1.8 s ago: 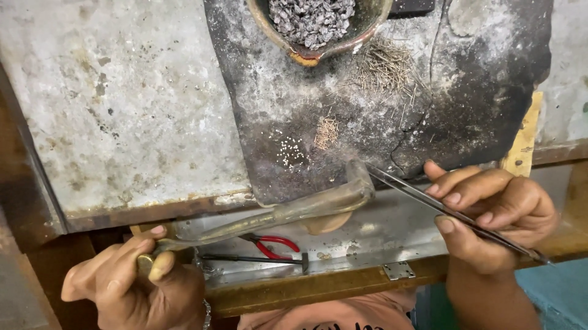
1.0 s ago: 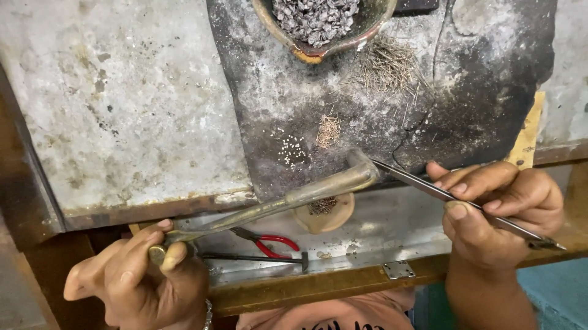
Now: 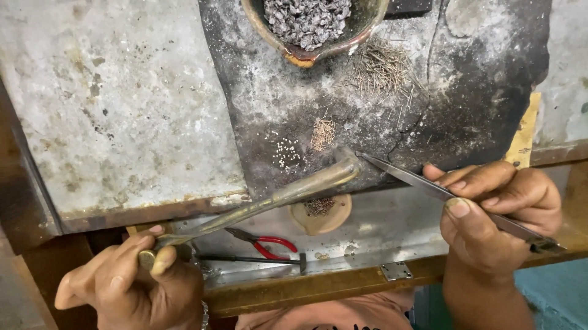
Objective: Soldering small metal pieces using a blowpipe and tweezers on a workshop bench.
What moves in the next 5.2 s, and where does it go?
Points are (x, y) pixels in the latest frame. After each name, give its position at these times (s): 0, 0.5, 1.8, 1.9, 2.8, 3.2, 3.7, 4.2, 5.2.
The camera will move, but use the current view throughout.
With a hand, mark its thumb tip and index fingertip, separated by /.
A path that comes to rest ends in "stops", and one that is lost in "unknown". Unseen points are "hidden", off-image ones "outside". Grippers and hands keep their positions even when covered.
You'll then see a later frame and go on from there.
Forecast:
brass blowpipe torch: (259, 207) (264, 224) (252, 212) (256, 210) (258, 210) (258, 211) (259, 215) (255, 222) (254, 221)
long steel tweezers: (462, 202) (454, 220) (449, 209) (449, 209) (453, 210) (454, 207) (455, 206) (456, 209) (459, 216)
left hand: (147, 244)/(151, 239) (153, 254)/(141, 246) (134, 258)/(125, 246) (145, 247)/(144, 240) (152, 248)/(148, 240) (149, 248)/(148, 240) (139, 252)/(143, 246) (129, 256)/(127, 250) (137, 253)/(134, 245)
right hand: (459, 202)/(491, 204) (435, 226)/(472, 224) (439, 216)/(474, 217) (439, 216)/(476, 218) (442, 215)/(476, 216) (446, 209)/(477, 211) (449, 208)/(480, 208) (447, 217)/(483, 219) (447, 219)/(487, 218)

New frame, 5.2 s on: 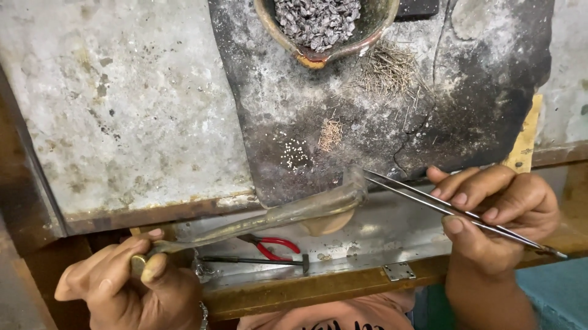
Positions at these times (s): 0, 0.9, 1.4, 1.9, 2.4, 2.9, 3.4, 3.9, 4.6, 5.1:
brass blowpipe torch: (261, 222) (252, 219) (252, 217) (262, 223) (256, 216) (258, 219) (257, 221) (257, 218) (245, 222) (229, 219)
long steel tweezers: (464, 215) (459, 215) (445, 219) (457, 209) (460, 210) (463, 216) (461, 221) (462, 213) (460, 215) (470, 214)
left hand: (145, 254)/(141, 246) (137, 264)/(124, 252) (138, 258)/(126, 248) (148, 256)/(139, 248) (143, 256)/(136, 249) (149, 253)/(139, 246) (144, 260)/(135, 247) (145, 259)/(137, 246) (131, 260)/(120, 252) (114, 266)/(102, 261)
right hand: (453, 219)/(493, 218) (449, 225)/(489, 222) (433, 229)/(472, 227) (449, 213)/(487, 213) (451, 214)/(489, 215) (451, 222)/(489, 219) (451, 228)/(484, 223) (449, 221)/(485, 215) (447, 223)/(485, 218) (457, 220)/(492, 214)

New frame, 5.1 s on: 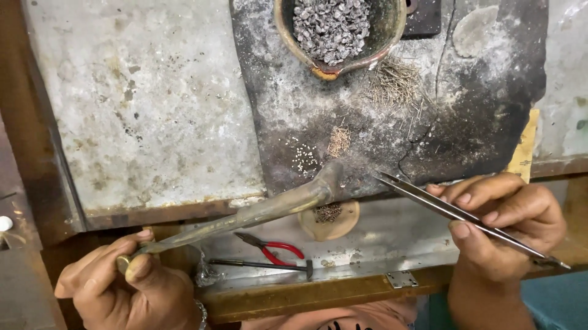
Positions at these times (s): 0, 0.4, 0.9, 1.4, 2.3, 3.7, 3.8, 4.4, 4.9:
brass blowpipe torch: (241, 218) (234, 216) (231, 215) (231, 213) (234, 207) (257, 220) stops
long steel tweezers: (471, 220) (446, 212) (427, 220) (463, 223) (473, 207) (455, 219) stops
left hand: (134, 257)/(122, 253) (129, 257)/(124, 252) (126, 261)/(118, 248) (132, 257)/(122, 247) (139, 258)/(131, 245) (151, 251)/(146, 241) (151, 251)/(146, 243) (160, 252)/(151, 242) (153, 252)/(146, 244)
right hand: (458, 225)/(492, 220) (437, 220)/(469, 218) (414, 225)/(448, 239) (448, 232)/(477, 233) (468, 200)/(489, 207) (445, 225)/(471, 227) (447, 225)/(472, 225) (441, 224)/(471, 229) (442, 226)/(469, 230)

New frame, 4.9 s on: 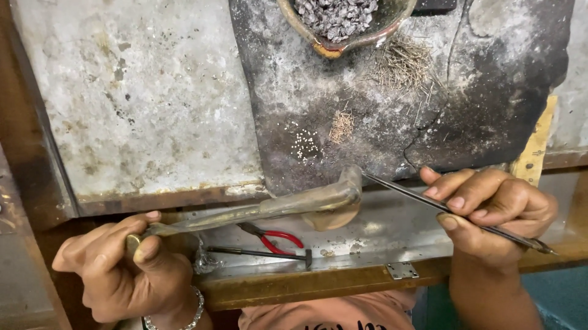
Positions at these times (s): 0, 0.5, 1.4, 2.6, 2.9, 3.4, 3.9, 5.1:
brass blowpipe torch: (255, 211) (258, 209) (260, 208) (255, 208) (247, 204) (234, 200) (229, 205) (226, 199)
long steel tweezers: (458, 214) (458, 214) (459, 215) (456, 215) (454, 214) (449, 214) (459, 206) (427, 200)
left hand: (144, 241)/(138, 233) (145, 236)/(142, 226) (151, 235)/(146, 227) (142, 238)/(138, 230) (134, 237)/(128, 230) (123, 236)/(120, 229) (119, 244)/(114, 231) (112, 240)/(106, 234)
right hand: (447, 219)/(475, 224) (444, 218)/(474, 223) (445, 219)/(474, 224) (445, 220)/(473, 225) (444, 221)/(472, 224) (441, 221)/(472, 227) (447, 215)/(480, 211) (413, 214)/(448, 218)

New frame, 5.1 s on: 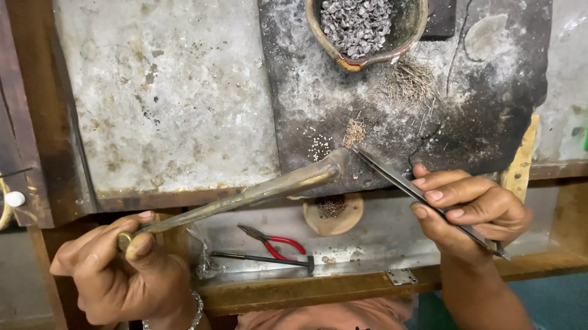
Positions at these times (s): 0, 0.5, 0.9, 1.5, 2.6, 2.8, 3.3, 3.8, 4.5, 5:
brass blowpipe torch: (243, 198) (243, 198) (243, 198) (262, 197) (275, 212) (274, 212) (277, 210) (277, 210) (278, 208) (282, 207)
long steel tweezers: (430, 203) (432, 199) (444, 198) (461, 200) (472, 215) stops
left hand: (138, 231)/(128, 228) (140, 231)/(130, 229) (142, 233)/(132, 224) (163, 226)/(155, 224) (177, 230)/(169, 227) (174, 229)/(169, 229) (182, 234)/(172, 228) (178, 227)/(173, 225) (184, 230)/(173, 223) (190, 228)/(178, 222)
right hand: (418, 216)/(450, 218) (420, 211)/(446, 214) (434, 206)/(466, 213) (450, 207)/(479, 208) (461, 221)/(491, 224) stops

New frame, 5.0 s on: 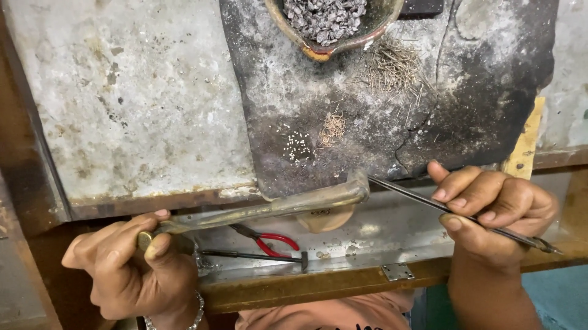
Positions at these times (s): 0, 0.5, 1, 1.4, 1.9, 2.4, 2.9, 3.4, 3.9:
brass blowpipe torch: (261, 210) (263, 210) (264, 211) (264, 211) (263, 212) (262, 210) (250, 207) (249, 207) (235, 203)
left hand: (157, 238)/(150, 229) (157, 237)/(150, 229) (160, 237)/(151, 228) (159, 237)/(150, 228) (159, 237)/(149, 229) (160, 236)/(150, 228) (143, 240)/(137, 232) (140, 236)/(134, 232) (130, 239)/(126, 236)

